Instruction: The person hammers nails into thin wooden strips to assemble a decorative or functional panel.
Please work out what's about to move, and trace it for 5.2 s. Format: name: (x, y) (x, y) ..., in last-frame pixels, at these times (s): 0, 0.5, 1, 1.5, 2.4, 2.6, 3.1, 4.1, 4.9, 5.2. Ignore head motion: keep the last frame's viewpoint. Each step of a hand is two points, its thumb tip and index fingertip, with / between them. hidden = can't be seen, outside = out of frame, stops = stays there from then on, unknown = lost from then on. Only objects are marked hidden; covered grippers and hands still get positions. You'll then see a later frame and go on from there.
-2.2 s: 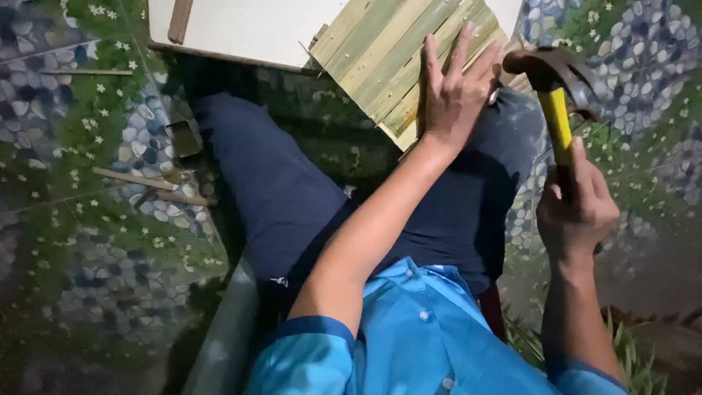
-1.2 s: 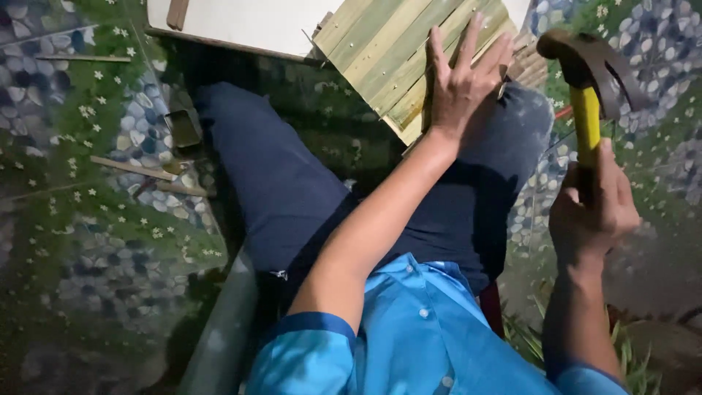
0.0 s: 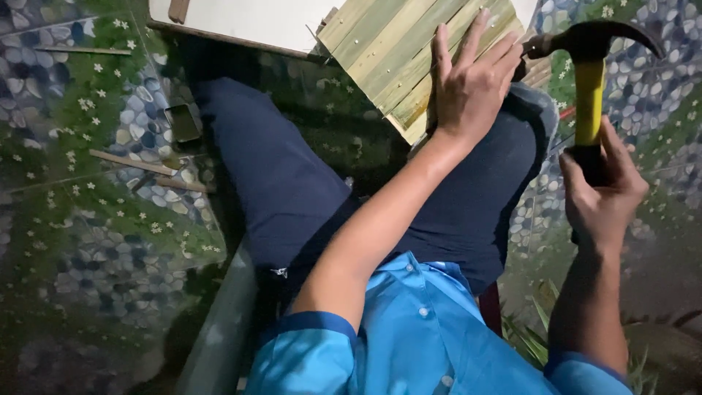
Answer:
claw hammer with yellow and black handle: (589, 100) (586, 105) (586, 111) (599, 108) (596, 108) (638, 107) (606, 107) (587, 92) (577, 111) (595, 109)
left hand: (514, 60)/(522, 47) (516, 58)/(529, 41) (504, 51)/(526, 41) (507, 53)/(522, 43) (508, 54)/(526, 46) (510, 49)/(526, 38) (505, 50)/(524, 40) (518, 48)/(528, 41) (502, 50)/(531, 31) (490, 65)/(524, 39)
right hand: (567, 159)/(605, 120) (564, 164)/(604, 124) (582, 164)/(608, 130) (595, 162)/(619, 129) (585, 163)/(610, 128) (612, 166)/(651, 138) (586, 162)/(614, 134) (561, 154)/(599, 112) (570, 164)/(597, 133) (568, 179)/(601, 138)

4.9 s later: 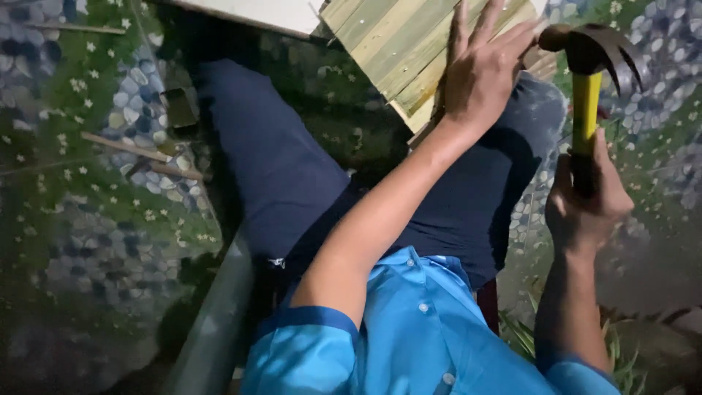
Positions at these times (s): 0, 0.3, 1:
claw hammer with yellow and black handle: (586, 108) (605, 106) (634, 153)
left hand: (512, 40)/(543, 21) (498, 57)/(535, 30) (543, 114)/(572, 90)
right hand: (575, 161)/(606, 131) (573, 177)/(610, 137) (618, 236)/(652, 189)

